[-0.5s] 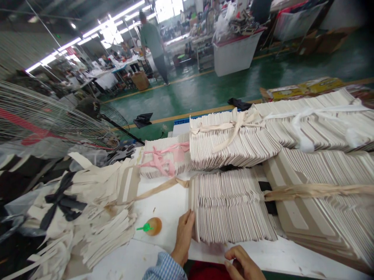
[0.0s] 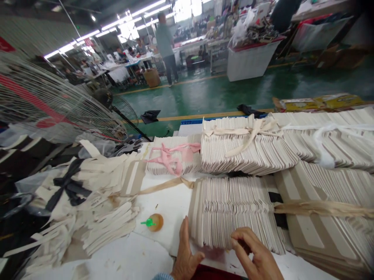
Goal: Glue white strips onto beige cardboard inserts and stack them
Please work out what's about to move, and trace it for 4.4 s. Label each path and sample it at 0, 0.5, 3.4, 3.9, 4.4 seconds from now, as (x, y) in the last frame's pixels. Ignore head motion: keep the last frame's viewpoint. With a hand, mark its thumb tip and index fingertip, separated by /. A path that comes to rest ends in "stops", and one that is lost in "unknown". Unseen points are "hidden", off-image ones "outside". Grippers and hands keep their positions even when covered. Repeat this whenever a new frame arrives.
stack of beige cardboard inserts: (235, 212) (237, 213) (234, 222) hidden hidden
tan fabric ribbon: (164, 185) (164, 185) (163, 188) (162, 189) (161, 192)
left hand: (201, 252)/(185, 219) (203, 244)/(193, 216) (200, 191)/(197, 182) (196, 195)/(193, 191) (193, 203)/(190, 201)
right hand: (232, 240)/(231, 248) (229, 242)/(229, 255) (201, 189)/(201, 186) unknown

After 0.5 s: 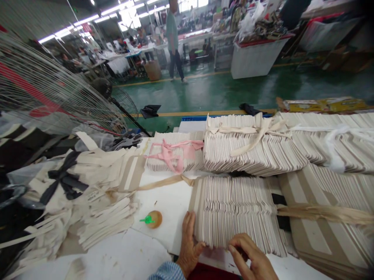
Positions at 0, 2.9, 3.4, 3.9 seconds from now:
stack of beige cardboard inserts: (237, 212) (233, 221) hidden hidden
tan fabric ribbon: (164, 182) (162, 185) (161, 186) (160, 189)
left hand: (202, 244)/(192, 214) (200, 189)/(197, 180) (195, 193)/(192, 189) (192, 201)/(189, 199)
right hand: (231, 244)/(230, 256) (201, 188)/(201, 184) unknown

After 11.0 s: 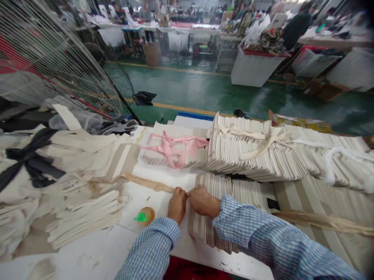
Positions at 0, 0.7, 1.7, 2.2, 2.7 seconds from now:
stack of beige cardboard inserts: (231, 204) (231, 204) (230, 214) (236, 207) (237, 211)
left hand: (189, 194)/(187, 192) (188, 203)/(185, 196) (203, 227)/(197, 203) (194, 211)/(192, 202) (184, 246)/(182, 228)
right hand: (192, 208)/(194, 203) (192, 208)/(195, 203) (223, 193)/(216, 188) (222, 228)/(212, 224) (210, 236)/(217, 209)

